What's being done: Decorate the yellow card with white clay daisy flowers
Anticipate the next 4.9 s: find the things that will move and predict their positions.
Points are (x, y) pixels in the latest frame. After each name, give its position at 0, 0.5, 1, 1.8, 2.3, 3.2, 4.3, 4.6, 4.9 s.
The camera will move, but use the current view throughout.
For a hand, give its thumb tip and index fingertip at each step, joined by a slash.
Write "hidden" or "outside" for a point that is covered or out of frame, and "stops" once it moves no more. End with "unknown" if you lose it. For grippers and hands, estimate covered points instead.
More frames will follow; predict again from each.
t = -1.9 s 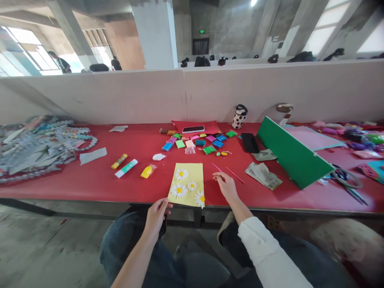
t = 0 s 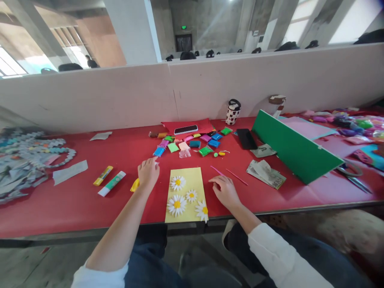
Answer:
medium white clay daisy: (178, 182) (179, 184) (193, 179) stops
large white clay daisy: (177, 205) (177, 205) (177, 205) (177, 206) (175, 193) (177, 190) stops
small white clay daisy: (191, 195) (191, 195) (191, 195) (191, 195) (191, 195) (187, 202) (187, 209) stops
left hand: (158, 165)/(159, 158) (165, 181)/(171, 173) (167, 182)/(173, 175) (167, 187)/(173, 179) (167, 186)/(172, 177) (177, 199)/(176, 177) (176, 196)/(177, 176) (174, 195)/(175, 177) (162, 187)/(166, 171)
right hand: (215, 185)/(209, 183) (189, 184)/(185, 176) (193, 177)/(192, 172) (179, 221)/(169, 195) (174, 197)/(172, 180) (187, 209)/(184, 198) (184, 217)/(181, 209) (198, 197)/(195, 189) (219, 178)/(216, 177)

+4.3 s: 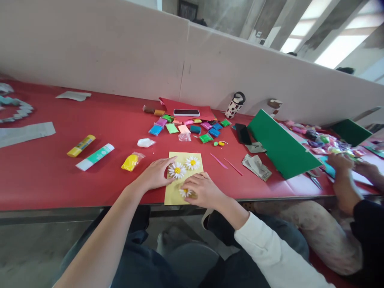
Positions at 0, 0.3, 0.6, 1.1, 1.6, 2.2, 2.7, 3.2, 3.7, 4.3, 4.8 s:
small white clay daisy: (185, 191) (188, 189) (188, 189) (188, 189) (195, 177) stops
half white clay daisy: (203, 195) (203, 195) (203, 195) (203, 195) (203, 195) (203, 195) (204, 194) (205, 195) (195, 194) (175, 199) (174, 198)
left hand: (174, 178)/(177, 158) (173, 177)/(175, 158) (159, 167)/(166, 151) (182, 196)/(184, 175) (195, 181)/(195, 169) (165, 173)/(165, 161) (169, 171)/(168, 158) stops
right hand: (184, 199)/(181, 191) (201, 181)/(199, 173) (221, 165)/(216, 164) (221, 167)/(216, 165) (220, 167)/(215, 166) (220, 169)/(214, 168) (208, 206)/(201, 185) (214, 193)/(205, 187) (203, 194)/(201, 191) (182, 204)/(184, 203) (180, 206)/(183, 203)

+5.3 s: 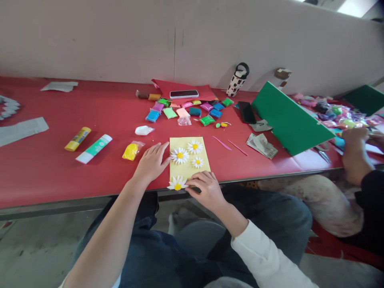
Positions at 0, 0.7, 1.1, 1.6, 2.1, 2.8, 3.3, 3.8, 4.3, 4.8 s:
half white clay daisy: (177, 185) (180, 182) (180, 183) (179, 182) (180, 182) (183, 181) (182, 181) (180, 179) stops
left hand: (170, 157)/(168, 144) (169, 184)/(164, 171) (173, 188)/(168, 178) (173, 185)/(169, 177) (171, 184)/(168, 183) (170, 185)/(169, 183) (170, 185)/(168, 183) (169, 178)/(167, 180) (169, 174)/(168, 176) (167, 176)/(165, 178)
right hand: (187, 187)/(186, 186) (196, 185)/(194, 184) (190, 184)/(189, 185) (189, 185)/(188, 186) (190, 184)/(189, 185) (198, 182)/(195, 182) (190, 185)/(189, 185) (186, 186)/(187, 187) (185, 187)/(187, 187) (183, 188)/(184, 190)

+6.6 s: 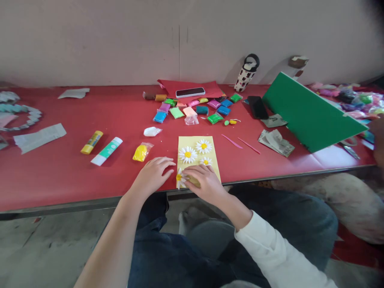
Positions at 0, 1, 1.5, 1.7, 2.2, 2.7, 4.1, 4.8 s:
half white clay daisy: (180, 178) (227, 164) (206, 172) (195, 173) (182, 172) (173, 168) (175, 158) (180, 133)
left hand: (172, 169)/(175, 164) (204, 200)/(195, 156) unknown
right hand: (188, 180)/(184, 173) (226, 185)/(219, 180) (184, 183)/(180, 171) (184, 183)/(180, 174) (180, 186)/(177, 173) (191, 174)/(185, 173) (186, 150)/(187, 150) (190, 137)/(185, 138)

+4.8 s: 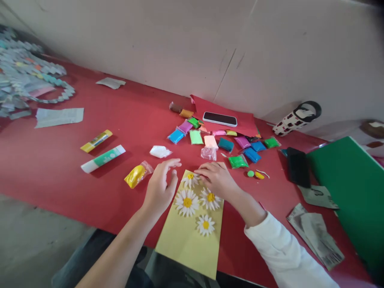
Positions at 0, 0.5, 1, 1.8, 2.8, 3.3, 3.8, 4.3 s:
yellow card: (193, 222) (193, 222) (193, 222) (193, 222) (193, 222) (193, 222) (193, 222) (205, 215)
small white clay daisy: (206, 225) (206, 225) (206, 225) (206, 225) (206, 225) (206, 225) (206, 225) (217, 222)
half white clay daisy: (191, 178) (198, 172) (197, 171) (195, 172) (194, 174) stops
left hand: (174, 172)/(180, 163) (185, 176)/(188, 171) (185, 173)/(187, 167) (180, 176)/(186, 170) (184, 171)/(188, 166) (180, 169)/(189, 161) (172, 192)/(179, 184) (175, 254)/(184, 252)
right hand: (202, 175)/(196, 174) (200, 177)/(200, 177) (199, 175)/(198, 175) (207, 163)/(202, 162) (201, 173)/(197, 173) (211, 165)/(207, 164) (239, 210)/(231, 208) (234, 220)/(225, 216)

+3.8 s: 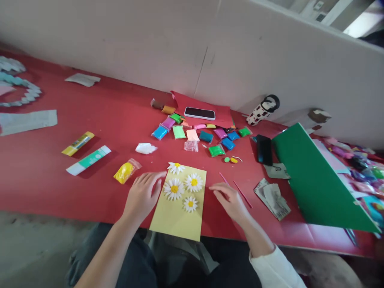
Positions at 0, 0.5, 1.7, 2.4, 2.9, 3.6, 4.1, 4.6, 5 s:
yellow card: (181, 200) (187, 198) (204, 196) stops
small white clay daisy: (191, 204) (199, 202) (210, 195) stops
half white clay daisy: (176, 167) (176, 167) (207, 175) (212, 196) (195, 223) (195, 230) (197, 228) stops
left hand: (159, 183)/(165, 176) (165, 231)/(173, 229) (216, 174)/(208, 170) (199, 167)/(198, 160) (192, 166)/(192, 160) (196, 167)/(194, 162) stops
right hand: (215, 190)/(209, 190) (212, 198)/(205, 197) (213, 184)/(208, 176) (218, 198)/(214, 198) (201, 224)/(197, 221) (202, 230)/(198, 229) (205, 229)/(200, 219) (205, 230)/(199, 220) (206, 227)/(201, 222)

